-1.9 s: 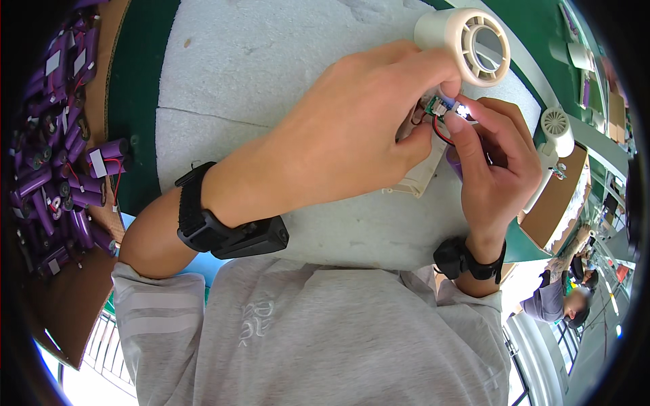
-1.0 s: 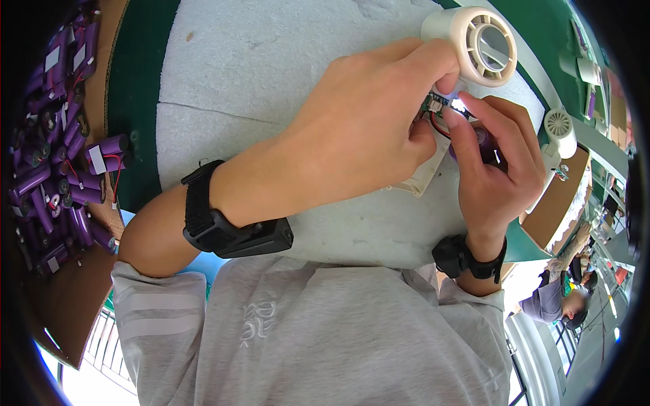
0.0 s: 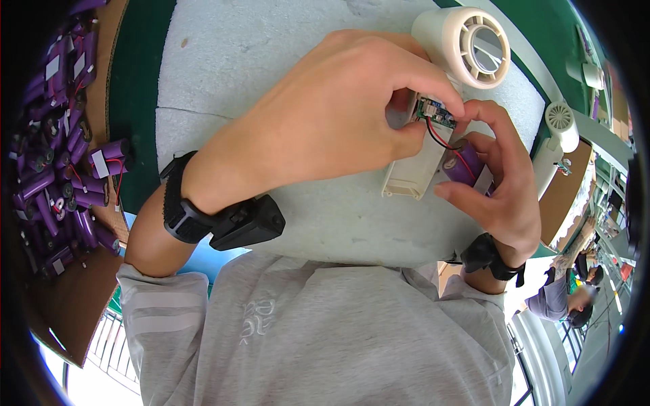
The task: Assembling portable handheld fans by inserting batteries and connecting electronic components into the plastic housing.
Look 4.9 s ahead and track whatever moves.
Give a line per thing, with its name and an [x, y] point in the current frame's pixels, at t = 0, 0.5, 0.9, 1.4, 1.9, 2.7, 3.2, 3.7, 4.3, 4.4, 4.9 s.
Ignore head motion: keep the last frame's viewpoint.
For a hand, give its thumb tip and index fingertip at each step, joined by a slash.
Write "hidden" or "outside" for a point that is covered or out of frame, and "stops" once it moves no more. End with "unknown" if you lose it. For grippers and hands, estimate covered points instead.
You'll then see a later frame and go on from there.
cream handheld fan housing: [444, 86] [438, 72] [436, 67] [439, 67] [426, 65] [427, 57] [436, 67] [438, 62] [434, 61] [436, 63] [433, 69]
purple two-cell battery pack: [468, 166] [468, 132] [465, 134] [470, 135] [460, 132] [467, 135] [467, 135] [467, 135] [467, 135] [471, 132] [462, 189]
cream handheld fan housing: hidden hidden hidden hidden hidden hidden [562, 22] [549, 116] [551, 141] stops
left hand: [408, 120]/[450, 112] [395, 104]/[441, 92] [391, 104]/[439, 93] [395, 101]/[439, 90] [386, 99]/[427, 85] [386, 92]/[423, 79] [403, 96]/[440, 87] [404, 94]/[443, 83] [403, 96]/[440, 82] [399, 96]/[442, 84] [393, 103]/[441, 88]
right hand: [439, 173]/[454, 121] [468, 159]/[481, 135] [475, 159]/[483, 150] [475, 156]/[486, 150] [465, 149]/[471, 140] unknown

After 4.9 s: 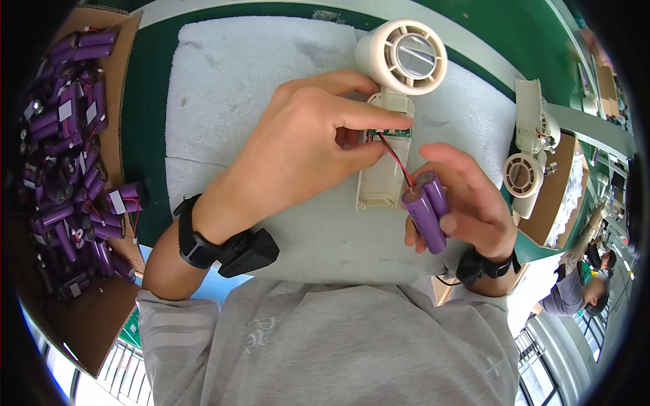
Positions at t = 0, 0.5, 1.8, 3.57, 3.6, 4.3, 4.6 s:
cream handheld fan housing: [394, 105] [395, 113] [402, 114] [419, 122] [419, 122] [422, 120] [425, 117]
purple two-cell battery pack: [428, 211] [417, 232] [388, 194] [394, 189] stops
left hand: [362, 142]/[402, 122] [372, 156]/[402, 129] [369, 151]/[396, 129] [369, 185]/[402, 134] [368, 185]/[402, 134] [375, 192]/[418, 135] [382, 186]/[418, 133]
right hand: [438, 246]/[413, 142] [412, 253]/[408, 189] [388, 218]/[400, 181] [393, 220]/[412, 185] [391, 221]/[414, 188] [385, 226]/[425, 197] [389, 223]/[429, 188]

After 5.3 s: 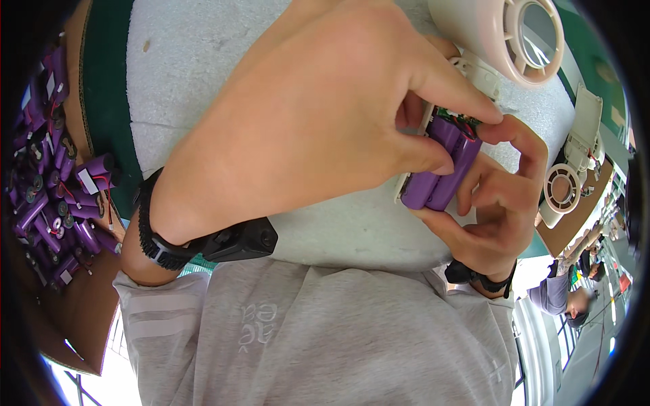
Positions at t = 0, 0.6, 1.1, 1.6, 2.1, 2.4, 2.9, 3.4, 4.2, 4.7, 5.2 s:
cream handheld fan housing: [475, 79] [463, 83] [467, 72] [473, 64] hidden hidden hidden hidden hidden hidden hidden
purple two-cell battery pack: [442, 164] [435, 161] [435, 157] [436, 145] hidden hidden hidden hidden hidden hidden hidden
cream handheld fan housing: hidden hidden hidden hidden hidden hidden hidden [575, 183] [558, 343] [558, 343] [562, 222]
purple two-cell battery pack: hidden hidden hidden hidden hidden hidden hidden hidden hidden [546, 172] [499, 189]
left hand: [435, 161]/[500, 123] [429, 145]/[473, 102] [431, 145]/[471, 101] [435, 131]/[488, 87] unknown
right hand: [420, 208]/[472, 194] [412, 198]/[441, 143] [425, 175]/[460, 123] [420, 167]/[471, 115] [482, 138]/[494, 77] [473, 139]/[472, 85] [551, 162]/[606, 147] [532, 143]/[507, 111] [464, 179]/[460, 197] [501, 179]/[540, 146] [462, 149]/[491, 154]

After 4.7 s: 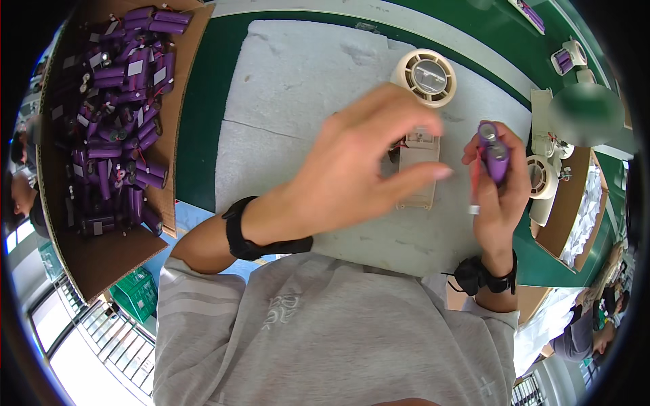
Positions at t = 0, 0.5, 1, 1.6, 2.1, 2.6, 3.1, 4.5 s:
cream handheld fan housing: [422, 117] [440, 121] [437, 123] [438, 121] [432, 122] [433, 120] [434, 122] [433, 126]
purple two-cell battery pack: [494, 152] [462, 178] [460, 184] [469, 179] [485, 160] [489, 164] [475, 176] [475, 178]
left hand: [425, 179]/[434, 136] [409, 164]/[426, 139] [399, 141]/[423, 143] [408, 156]/[422, 153] [411, 165]/[419, 155] [423, 163]/[432, 149] [414, 152]/[434, 147] [412, 157]/[431, 122]
right hand: [462, 172]/[478, 133] [432, 159]/[445, 151] [431, 165]/[440, 152] [437, 162]/[448, 150] [470, 155]/[466, 131] [450, 165]/[453, 142] [438, 166]/[442, 152] [435, 167]/[437, 152]

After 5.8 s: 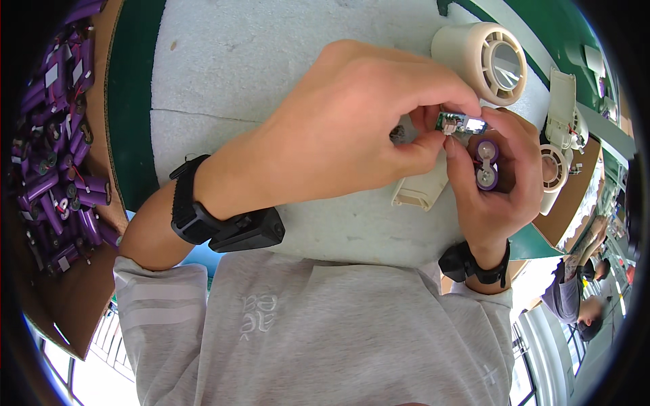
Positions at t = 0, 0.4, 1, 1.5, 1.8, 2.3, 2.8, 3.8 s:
cream handheld fan housing: [462, 110] [463, 106] [462, 104] [457, 107] [456, 106] [458, 107] [460, 109] [451, 80]
purple two-cell battery pack: [486, 164] [491, 159] [494, 157] [491, 168] [491, 167] [493, 170] [489, 172] [472, 142]
left hand: [418, 131]/[467, 109] [422, 124]/[458, 111] [414, 118]/[452, 109] [434, 136]/[482, 102] [429, 128]/[473, 93] [426, 127]/[471, 105] [441, 142]/[485, 123] [414, 114]/[458, 100]
right hand: [446, 140]/[485, 109] [452, 134]/[488, 105] [459, 130]/[486, 103] [457, 139]/[478, 123] [458, 134]/[479, 117] [463, 132]/[478, 118] [457, 161]/[471, 125] [483, 169]/[492, 158]

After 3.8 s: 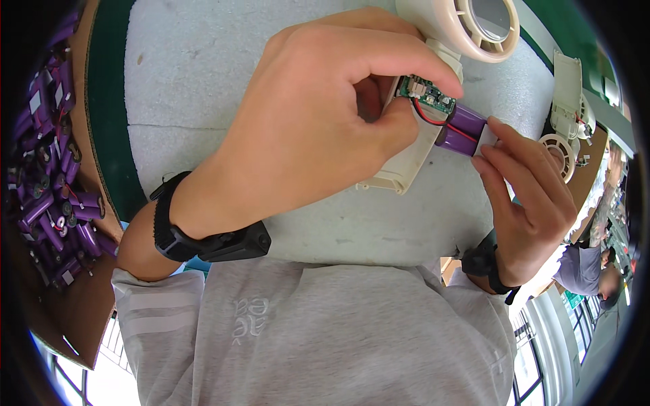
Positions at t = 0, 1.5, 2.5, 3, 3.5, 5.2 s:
cream handheld fan housing: [441, 63] [421, 56] [420, 54] [429, 57] [434, 64] [418, 52]
purple two-cell battery pack: [469, 133] [465, 132] [476, 134] [476, 134] [476, 134] [405, 163]
left hand: [400, 105]/[450, 86] [372, 91]/[421, 78] [375, 91]/[422, 74] [376, 94]/[431, 79] [390, 96]/[442, 84] [391, 96]/[423, 70]
right hand: [483, 161]/[492, 149] [474, 147]/[483, 149] [399, 359]/[374, 347] [391, 379]/[380, 383] [468, 146]/[489, 106] [409, 194]/[408, 132]

